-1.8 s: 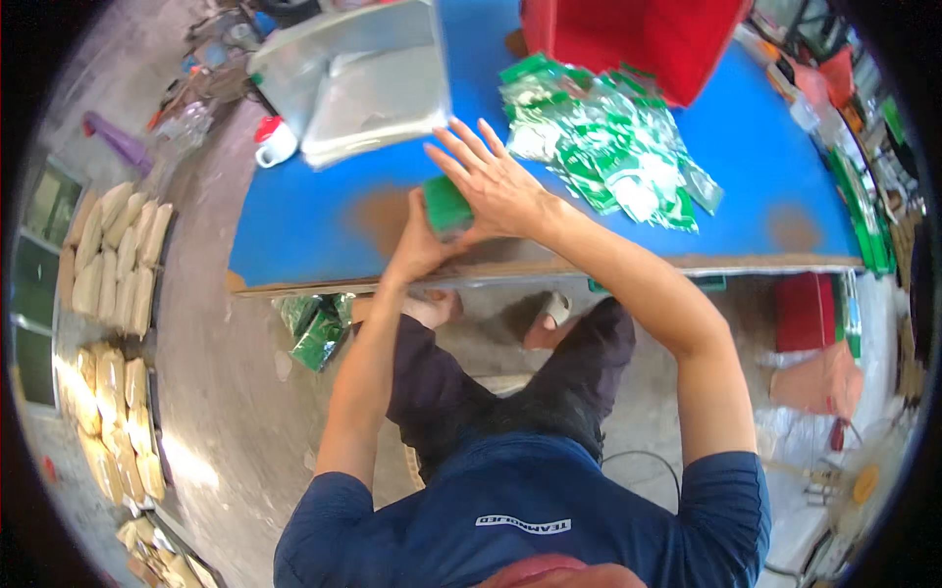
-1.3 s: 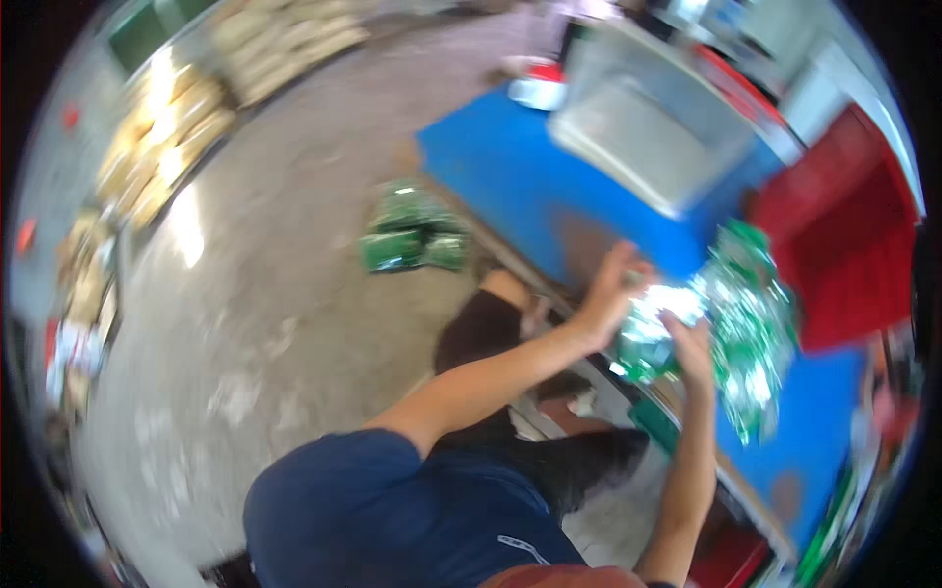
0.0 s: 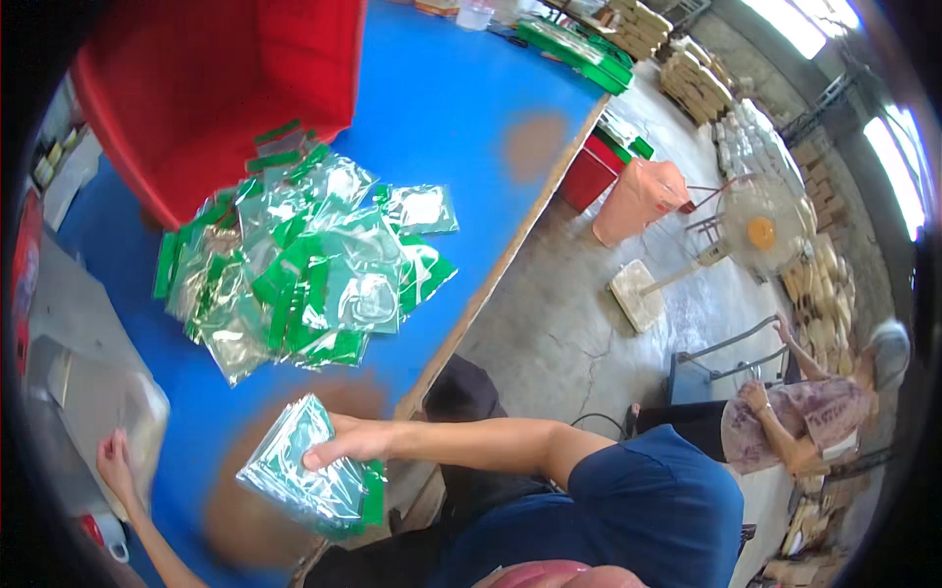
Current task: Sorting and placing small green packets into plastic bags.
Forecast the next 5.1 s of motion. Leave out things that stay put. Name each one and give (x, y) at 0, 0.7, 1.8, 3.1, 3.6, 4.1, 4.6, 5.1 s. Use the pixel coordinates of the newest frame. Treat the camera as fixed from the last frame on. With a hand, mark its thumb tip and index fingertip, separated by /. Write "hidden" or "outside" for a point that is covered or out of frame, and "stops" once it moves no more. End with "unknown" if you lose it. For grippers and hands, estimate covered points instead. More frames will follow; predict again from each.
squared stack of green packets: (311, 470) (291, 434) (316, 502) (273, 527) (308, 514) (307, 533) (311, 535) (269, 508)
large clear plastic bag: (100, 426) (81, 377) (192, 481) (300, 524) (315, 519) (301, 499) (317, 500) (291, 480)
left hand: (114, 431)/(117, 434) (86, 388)/(91, 396) (201, 479)/(208, 488) (247, 465)/(244, 449) (335, 557)/(272, 575) (245, 573)/(239, 537) (261, 579)/(256, 521) (235, 555)/(243, 506)
right hand: (309, 460)/(282, 427) (284, 417)/(263, 412) (296, 499)/(283, 479) (253, 542)/(228, 498) (289, 525)/(269, 499) (283, 546)/(260, 515) (284, 543)/(283, 525) (265, 437)/(247, 478)

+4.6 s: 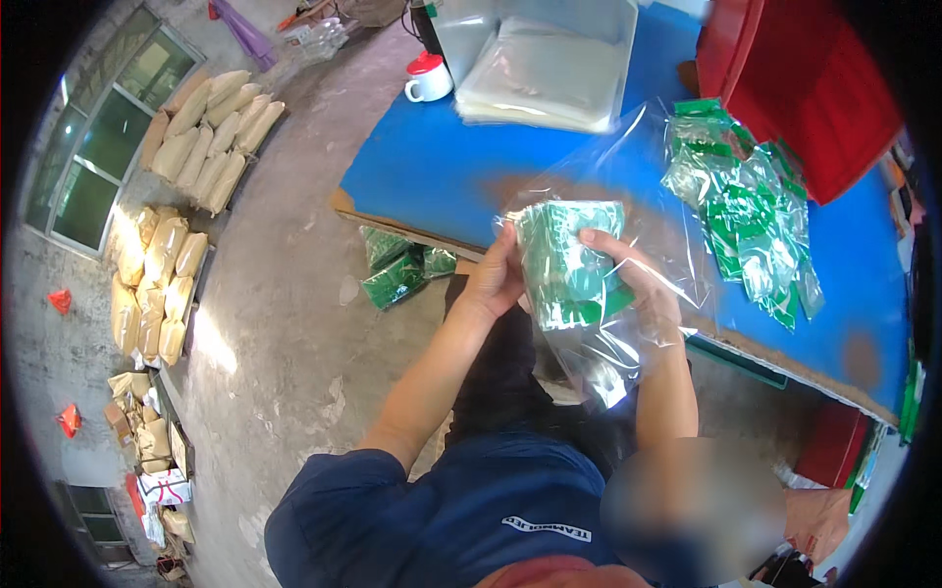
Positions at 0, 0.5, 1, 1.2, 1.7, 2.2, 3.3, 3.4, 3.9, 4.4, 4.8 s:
squared stack of green packets: (574, 263) (568, 226) (567, 220) (558, 216) (549, 226) (548, 202) (572, 225) (572, 225) (593, 182) (590, 160) (629, 147)
large clear plastic bag: (603, 265) (594, 243) (595, 234) (589, 238) (565, 244) (547, 235) (549, 261) (558, 261) (593, 136) (586, 113) (596, 94)
left hand: (500, 220)/(542, 217) (499, 199)/(542, 205) (516, 196)/(525, 200) (505, 201)/(514, 203) (501, 208)/(508, 210) (494, 181)/(508, 189) (432, 251)/(438, 227) (451, 263)/(458, 240) (468, 85)/(482, 88) (482, 119)/(488, 101) (552, 165)/(555, 138)
right hand: (581, 232)/(571, 236) (649, 207)/(592, 201) (629, 206)/(581, 201) (604, 213)/(571, 205) (603, 222)/(570, 229) (595, 219)/(578, 225) (635, 344)/(634, 323) (632, 334)/(626, 316) (698, 128)/(701, 134) (689, 75)/(691, 86) (674, 3)/(682, 24)

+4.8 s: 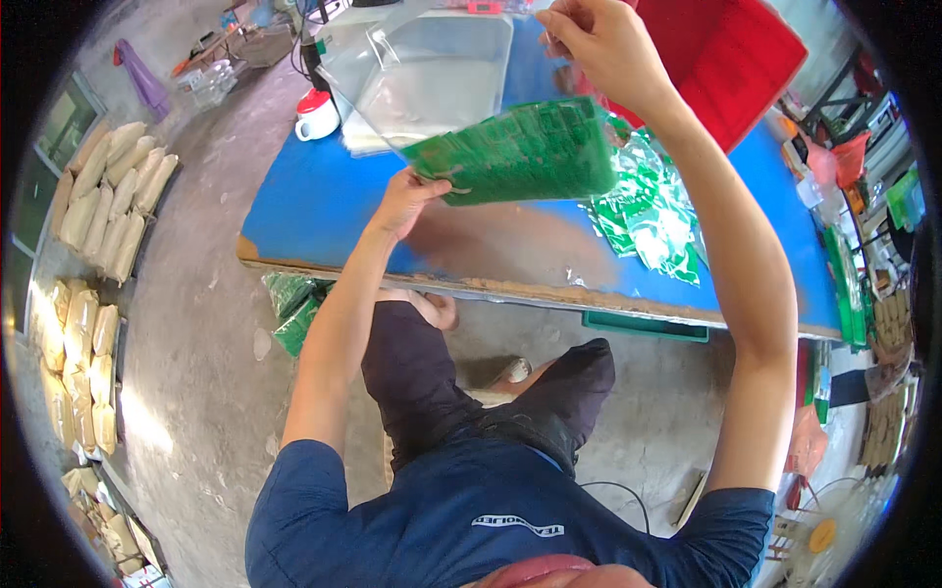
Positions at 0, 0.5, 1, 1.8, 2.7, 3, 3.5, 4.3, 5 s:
squared stack of green packets: (512, 153) (450, 218) (456, 205) (363, 192) (353, 201) stops
large clear plastic bag: (478, 110) (458, 242) (468, 247) (364, 235) (350, 236) stops
fanned bunch of green packets: hidden hidden hidden hidden (452, 280) (447, 290) (460, 287) (424, 306) (425, 301)
heap of loose green packets: (645, 203) (645, 203) (645, 203) (619, 199) stops
left hand: (443, 183)/(443, 158) (348, 225)/(371, 208) (483, 230)/(491, 193) (374, 219)/(386, 185) (470, 303)/(470, 292) (457, 307)/(458, 296) (468, 310)/(464, 295) (431, 325)/(429, 304) (428, 328)/(430, 307)
right hand: (549, 17)/(556, 35) (595, 277)/(575, 259) (598, 272)/(599, 245) (553, 209)/(565, 171) (513, 267)/(500, 249) (521, 267)/(514, 245) (524, 216)/(512, 200) (484, 257)/(480, 251) (502, 266)/(509, 235)

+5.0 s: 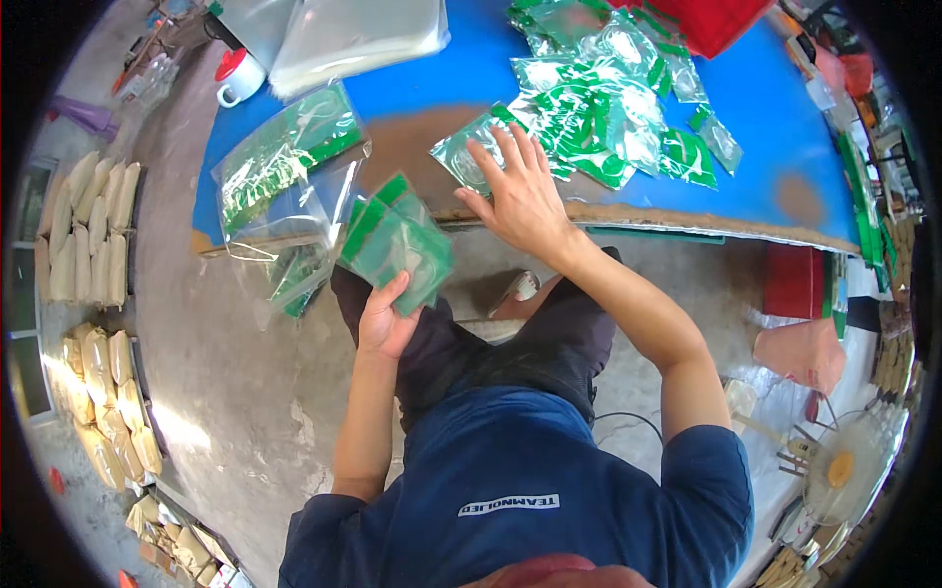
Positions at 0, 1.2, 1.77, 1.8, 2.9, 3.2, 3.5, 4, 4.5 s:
fanned bunch of green packets: (396, 244) (426, 232) (399, 246) (395, 248) (437, 245) (446, 241) (452, 235) (427, 258) (412, 245)
left hand: (405, 275)/(404, 248) (425, 263)/(435, 242) (394, 271)/(406, 252) (381, 264)/(396, 248) (440, 273)/(448, 241) (448, 274)/(449, 244) (451, 270)/(454, 243) (438, 299)/(434, 256) (416, 293)/(405, 244)
right hand: (476, 189)/(478, 151) (536, 219)/(562, 167) (506, 199)/(496, 162) (490, 204)/(482, 168) (521, 218)/(519, 213) (555, 206)/(559, 177) (537, 183)/(551, 147) (528, 177)/(543, 137) (492, 174)/(485, 205)

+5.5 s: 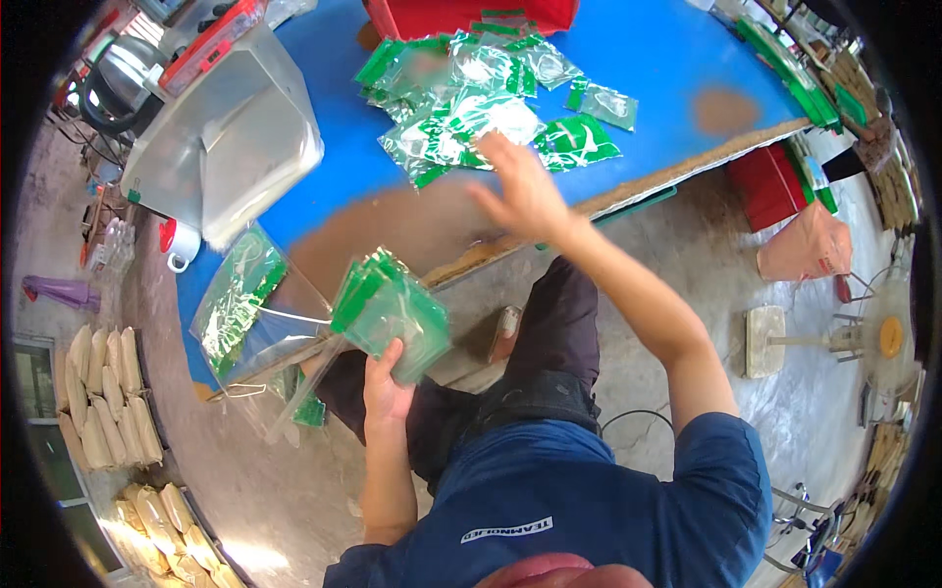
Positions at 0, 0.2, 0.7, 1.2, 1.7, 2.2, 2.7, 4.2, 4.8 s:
fanned bunch of green packets: (390, 313) (387, 323) (407, 299) (389, 301) (391, 320) (393, 317) (386, 326) (368, 321) (374, 310)
left hand: (399, 342)/(396, 317) (390, 354)/(395, 326) (414, 327)/(413, 306) (389, 335)/(404, 299) (399, 351)/(400, 322) (399, 350)/(403, 322) (382, 365)/(398, 323) (348, 349)/(356, 332) (375, 346)/(375, 325)
right hand: (473, 196)/(474, 160) (458, 218)/(476, 174) (476, 144)/(474, 117) (421, 244)/(431, 255) (467, 229)/(451, 210) (452, 251)/(432, 242) (451, 142)/(455, 142) (423, 269)/(414, 259) (582, 267)/(584, 262)

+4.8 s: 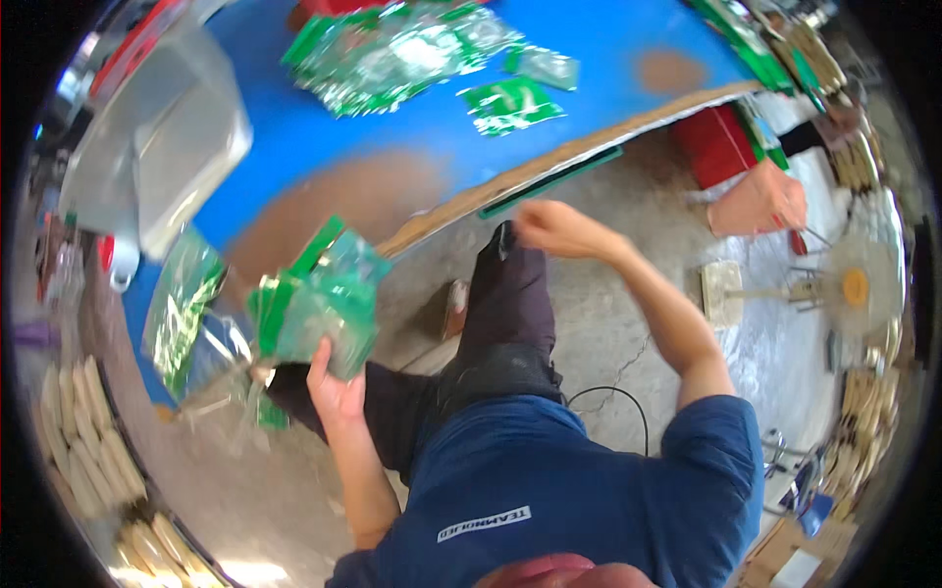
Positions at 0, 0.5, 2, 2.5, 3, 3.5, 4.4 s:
fanned bunch of green packets: (316, 306) (337, 306) (361, 302) (340, 311) (343, 299) (325, 313) (325, 317)
heap of loose green packets: (400, 56) (400, 56) (401, 50) (369, 78) stops
left hand: (322, 343)/(319, 321) (340, 338)/(336, 315) (358, 345)/(360, 316) (344, 350)/(347, 318) (353, 340)/(346, 309) (338, 356)/(334, 321) (338, 357)/(339, 326)
right hand: (524, 235)/(525, 230) (475, 214)/(457, 166) (358, 70)/(364, 32) (378, 116)/(386, 77) (393, 234)/(372, 218) (351, 256)/(351, 250) (334, 223)/(325, 213)

